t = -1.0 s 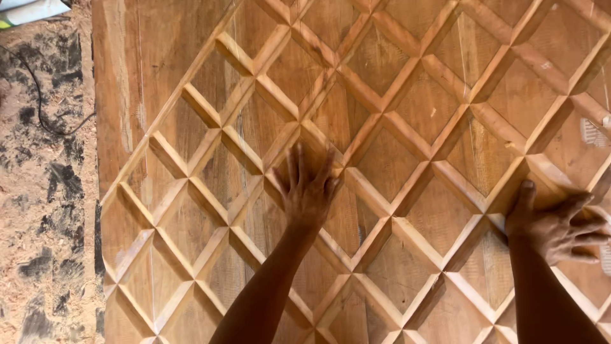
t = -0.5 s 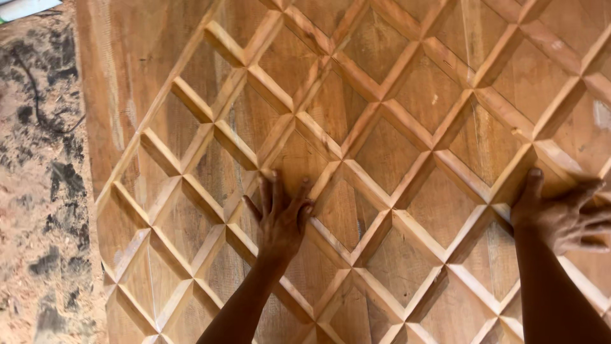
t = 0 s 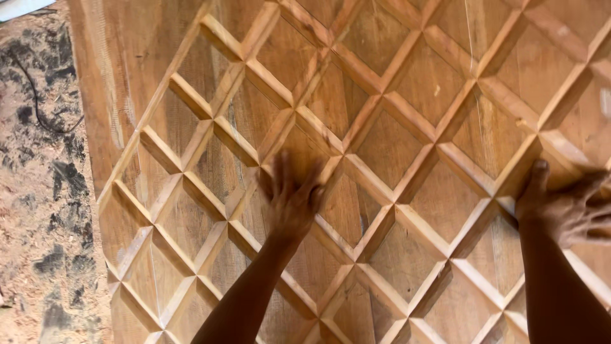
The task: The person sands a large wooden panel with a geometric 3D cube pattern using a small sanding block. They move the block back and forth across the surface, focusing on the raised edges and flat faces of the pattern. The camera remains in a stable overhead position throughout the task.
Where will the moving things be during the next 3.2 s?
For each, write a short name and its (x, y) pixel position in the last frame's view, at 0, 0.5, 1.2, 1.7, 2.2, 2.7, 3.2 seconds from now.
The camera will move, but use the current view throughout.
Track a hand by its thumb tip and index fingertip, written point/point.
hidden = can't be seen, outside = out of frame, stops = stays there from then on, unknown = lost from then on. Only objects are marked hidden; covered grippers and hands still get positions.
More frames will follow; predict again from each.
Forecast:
small brown sanding pad: (295, 177) (307, 152) (287, 178) (303, 141) (310, 142) (296, 176) (286, 186)
left hand: (325, 184)/(320, 158) (336, 165)/(328, 137) (317, 179)/(308, 153) (331, 160)/(323, 131) (333, 159)/(331, 133) (320, 179)/(318, 154) (319, 186)/(314, 158)
right hand: (538, 160)/outside (538, 161)/outside (525, 150)/(597, 155) (528, 154)/(602, 165) (537, 155)/outside (530, 155)/(602, 167) (532, 157)/(605, 169)

